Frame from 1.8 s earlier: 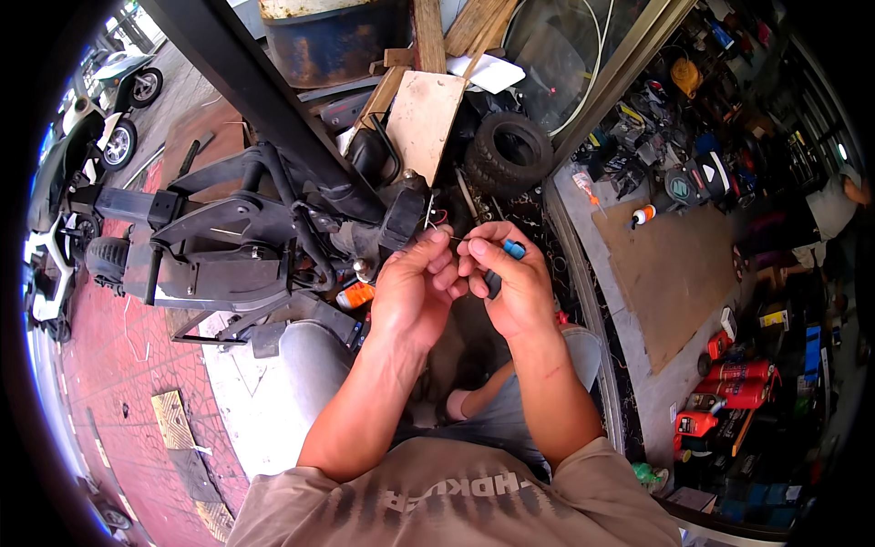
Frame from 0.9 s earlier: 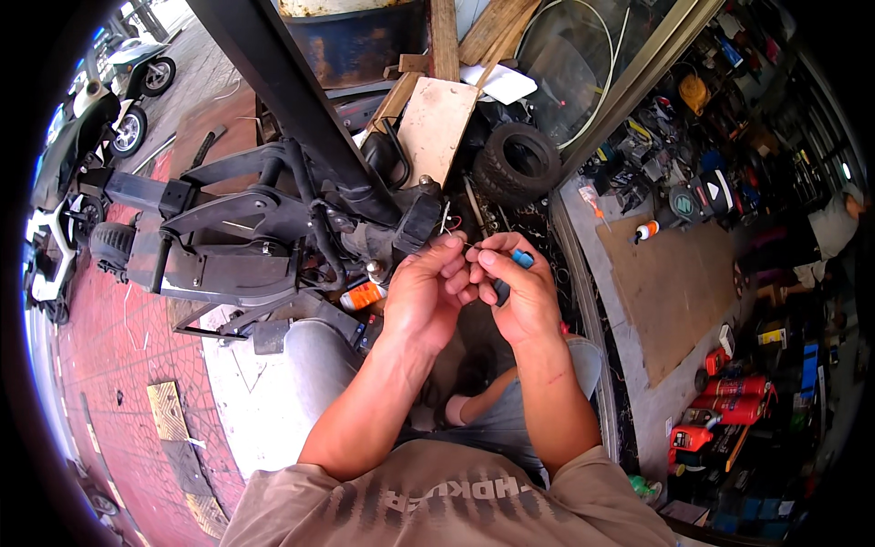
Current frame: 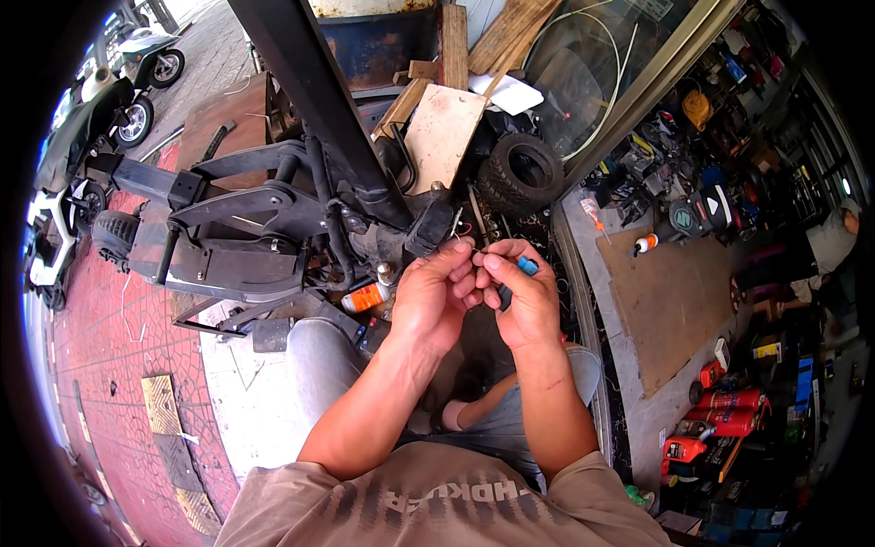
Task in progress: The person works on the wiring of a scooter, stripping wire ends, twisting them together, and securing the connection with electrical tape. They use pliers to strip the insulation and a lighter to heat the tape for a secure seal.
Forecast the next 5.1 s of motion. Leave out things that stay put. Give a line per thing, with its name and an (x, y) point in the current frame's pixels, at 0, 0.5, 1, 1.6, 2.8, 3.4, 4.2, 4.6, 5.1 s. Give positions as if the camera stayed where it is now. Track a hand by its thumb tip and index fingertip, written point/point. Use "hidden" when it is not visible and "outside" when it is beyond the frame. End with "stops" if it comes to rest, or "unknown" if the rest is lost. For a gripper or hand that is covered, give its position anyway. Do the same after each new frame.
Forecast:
blue lighter: (522, 269) (520, 270) (517, 268) (504, 264) (517, 253) (529, 249) (510, 257) (497, 254) (535, 246)
left hand: (461, 239)/(473, 244) (461, 238)/(471, 242) (462, 238)/(472, 241) (453, 270)/(464, 261) (449, 239)/(456, 228) (445, 239)/(455, 232) (443, 243)/(455, 234) stops
right hand: (490, 257)/(494, 250) (482, 254)/(484, 251) (483, 251)/(482, 249) (470, 247)/(477, 241) (478, 247)/(480, 236) (492, 242)/(490, 233) (481, 251)/(488, 234) (476, 246)/(482, 238) (518, 244)/(521, 238)

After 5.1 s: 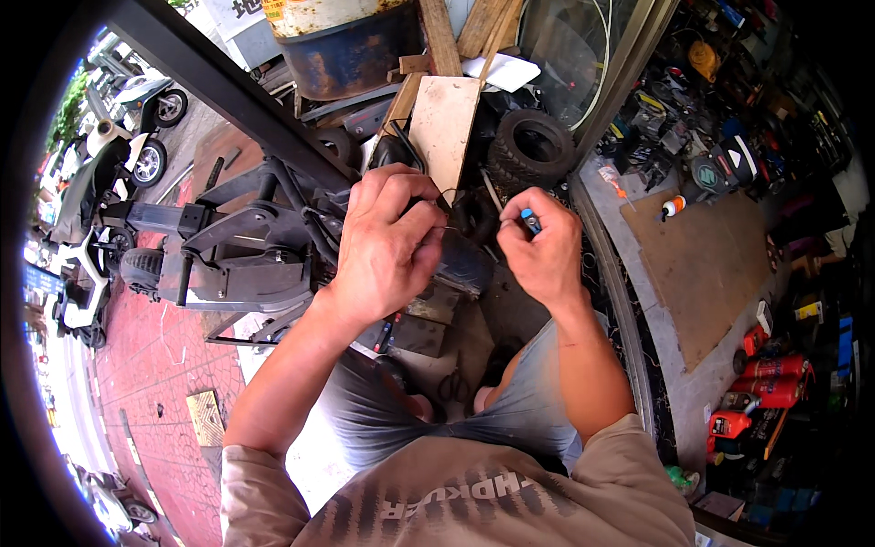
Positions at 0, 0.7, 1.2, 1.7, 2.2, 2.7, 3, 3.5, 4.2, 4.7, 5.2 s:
thin scooter wires: (447, 228) (419, 225) (424, 219) (421, 224) (425, 214) (417, 218) (415, 216) (419, 219) (422, 223) stops
left hand: (428, 236)/(437, 222) (394, 244)/(408, 232) (405, 248)/(417, 234) (408, 241)/(418, 229) (411, 219)/(416, 211) (403, 203)/(405, 200) (405, 195)/(401, 191) (418, 198)/(407, 191) (433, 204)/(415, 201) (448, 213)/(434, 211) (423, 215)/(425, 219)
right hand: (512, 222)/(515, 215) (553, 264)/(550, 263) (429, 218)/(430, 216) (427, 229)/(432, 220) (431, 222)/(436, 213) (415, 226)/(420, 213) (415, 221)/(418, 210) (419, 223)/(431, 220) (423, 225)/(434, 204) (425, 220)/(430, 202) (414, 224)/(417, 215)

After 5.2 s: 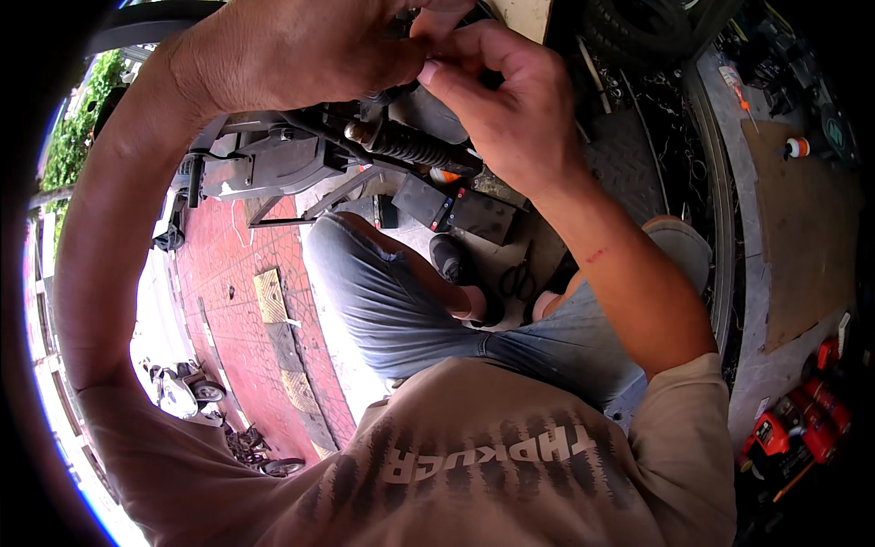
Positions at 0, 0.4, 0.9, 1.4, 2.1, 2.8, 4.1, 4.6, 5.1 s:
thin scooter wires: (428, 68) (424, 73) (420, 79) (415, 71) (417, 69) (425, 71) (432, 65) (433, 45) (430, 46)
left hand: (409, 53)/(399, 58) (394, 62)/(400, 69) (417, 50)/(414, 57) (398, 43)/(396, 58) (395, 49)/(382, 65) (411, 63)/(404, 61) (414, 50)/(409, 34) (404, 38)/(404, 29) (397, 42)/(396, 36)
right hand: (419, 72)/(428, 61) (424, 77)/(431, 72) (427, 86)/(439, 80) (414, 86)/(432, 80) (422, 76)/(434, 62) (442, 59)/(430, 58) (451, 68)/(436, 65) (452, 45)/(438, 55) (438, 39)/(430, 54)

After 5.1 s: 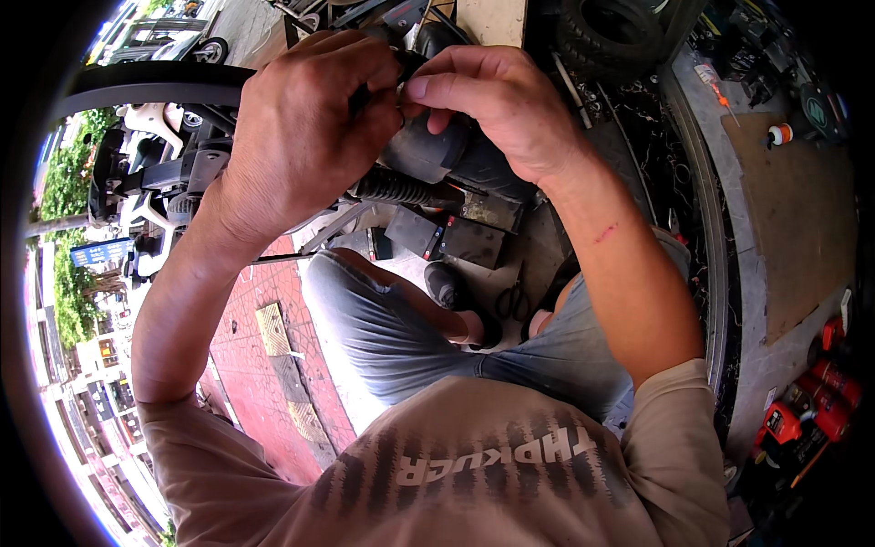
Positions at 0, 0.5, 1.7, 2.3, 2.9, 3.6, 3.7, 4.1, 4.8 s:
thin scooter wires: (402, 93) (402, 93) (403, 110) (401, 108) (402, 111) (398, 114) (397, 113) (400, 116) (404, 119)
left hand: (371, 92)/(370, 86) (369, 100)/(371, 89) (365, 94)/(365, 88) (371, 99)/(370, 90) (372, 90)/(372, 79) (374, 97)/(379, 83) (373, 97)/(380, 84) (364, 104)/(379, 85) (370, 116)/(379, 100)
right hand: (409, 86)/(404, 99) (418, 88)/(407, 90) (436, 116)/(438, 110) (421, 138)/(418, 108) (431, 131)/(425, 102) (411, 121)/(415, 110) (410, 122)/(416, 112) (411, 118)/(414, 108) (412, 109)/(410, 113)

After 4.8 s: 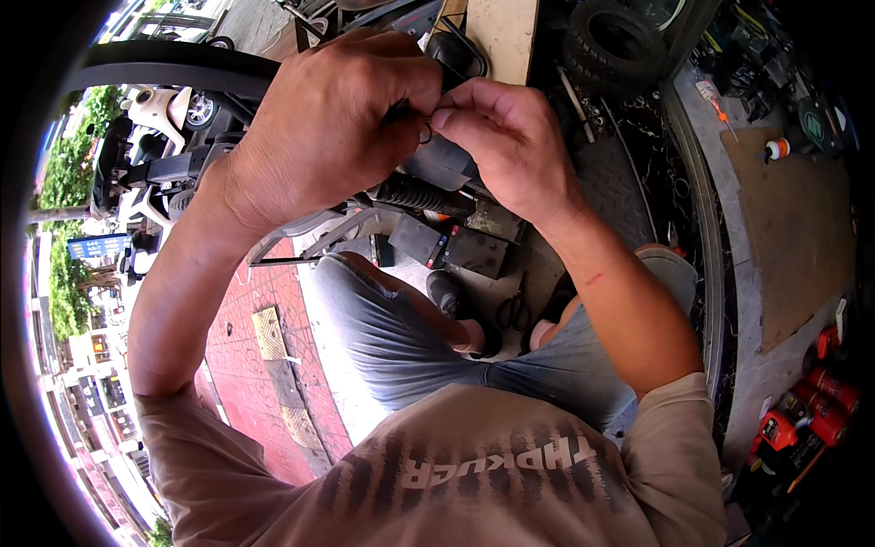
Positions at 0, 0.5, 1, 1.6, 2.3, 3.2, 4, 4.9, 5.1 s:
thin scooter wires: (427, 126) (419, 127) (425, 127) (428, 124) (426, 124) (421, 124) (422, 123) (412, 130) (410, 132)
left hand: (394, 121)/(406, 105) (386, 125)/(404, 109) (391, 122)/(402, 109) (396, 120)/(408, 107) (402, 123)/(408, 109) (388, 127)/(401, 110) (411, 144)/(407, 119) (405, 143)/(399, 129) (403, 143)/(396, 129)
right hand: (435, 117)/(430, 120) (429, 116)/(424, 128) (443, 128)/(443, 126) (445, 132)/(449, 118) (438, 130)/(442, 116) (437, 128)/(440, 115) (430, 119)/(433, 121) (423, 127)/(415, 128) (422, 130)/(412, 130)

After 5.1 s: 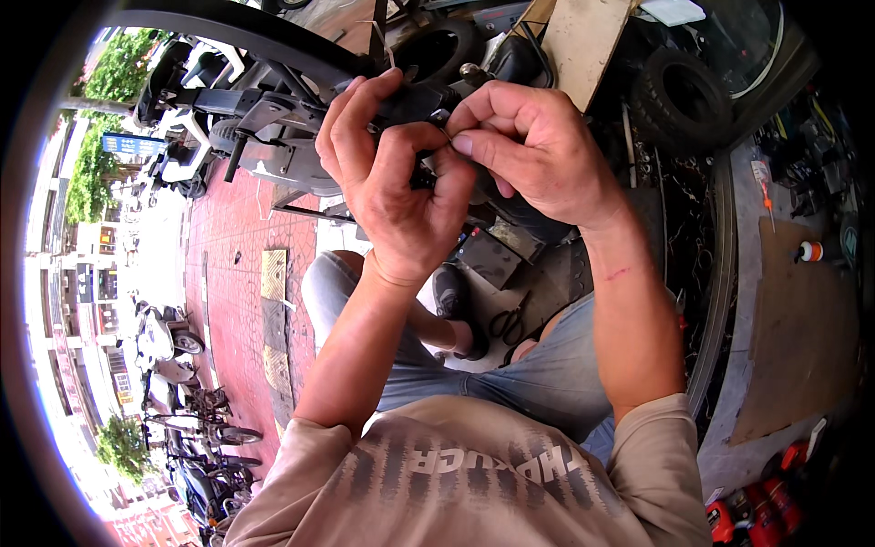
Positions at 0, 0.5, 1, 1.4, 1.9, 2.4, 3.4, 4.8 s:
thin scooter wires: (450, 139) (450, 139) (452, 142) (453, 143) (458, 138) (460, 139) (465, 125) (480, 128)
left hand: (441, 147)/(437, 134) (443, 148)/(437, 138) (441, 151)/(435, 141) (441, 148)/(440, 142) (448, 148)/(441, 143) (443, 145)/(442, 140) (444, 168)/(464, 134) (449, 123)/(458, 107)
right hand: (462, 141)/(453, 137) (467, 146)/(459, 136) (466, 147)/(463, 144) (461, 142)/(462, 150) (462, 127)/(461, 150) (478, 139)/(464, 143) (475, 151)/(477, 131) (487, 136)/(492, 137)

